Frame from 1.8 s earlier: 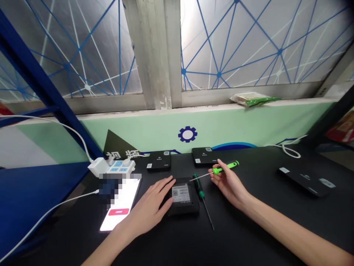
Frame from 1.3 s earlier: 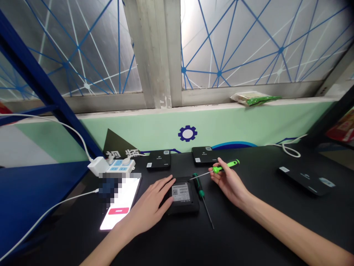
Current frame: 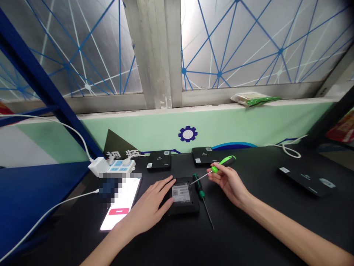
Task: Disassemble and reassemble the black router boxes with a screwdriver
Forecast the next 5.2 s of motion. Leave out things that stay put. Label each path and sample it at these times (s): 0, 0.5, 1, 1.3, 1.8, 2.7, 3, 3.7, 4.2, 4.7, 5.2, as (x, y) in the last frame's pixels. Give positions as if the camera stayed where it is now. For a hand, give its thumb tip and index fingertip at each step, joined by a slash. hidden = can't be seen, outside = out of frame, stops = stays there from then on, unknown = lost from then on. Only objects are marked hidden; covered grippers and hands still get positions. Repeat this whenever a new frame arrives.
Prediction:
lime green and black screwdriver: (217, 168) (216, 167) (218, 166) (217, 166) (216, 167) (218, 167) (216, 166) (192, 160) (193, 162) stops
right hand: (214, 163)/(211, 165) (213, 161)/(212, 166) (214, 160)/(213, 164) (214, 162)/(212, 164) (214, 162)/(209, 165) (215, 164)/(211, 165) (211, 166)/(209, 167) (189, 172)/(186, 171) (191, 177)/(188, 179) (191, 178)/(186, 180) (191, 178)/(185, 178)

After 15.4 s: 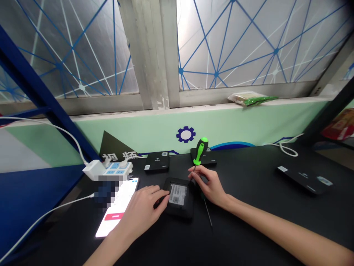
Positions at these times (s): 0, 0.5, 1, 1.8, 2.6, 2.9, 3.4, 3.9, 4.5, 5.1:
lime green and black screwdriver: (199, 157) (201, 159) (190, 165) (188, 163) (189, 163) (189, 163) (190, 163) stops
left hand: (167, 194)/(170, 196) (175, 203)/(173, 181) (175, 206)/(174, 181) stops
right hand: (193, 174)/(190, 173) (192, 177)/(189, 176) (189, 180)/(187, 182) stops

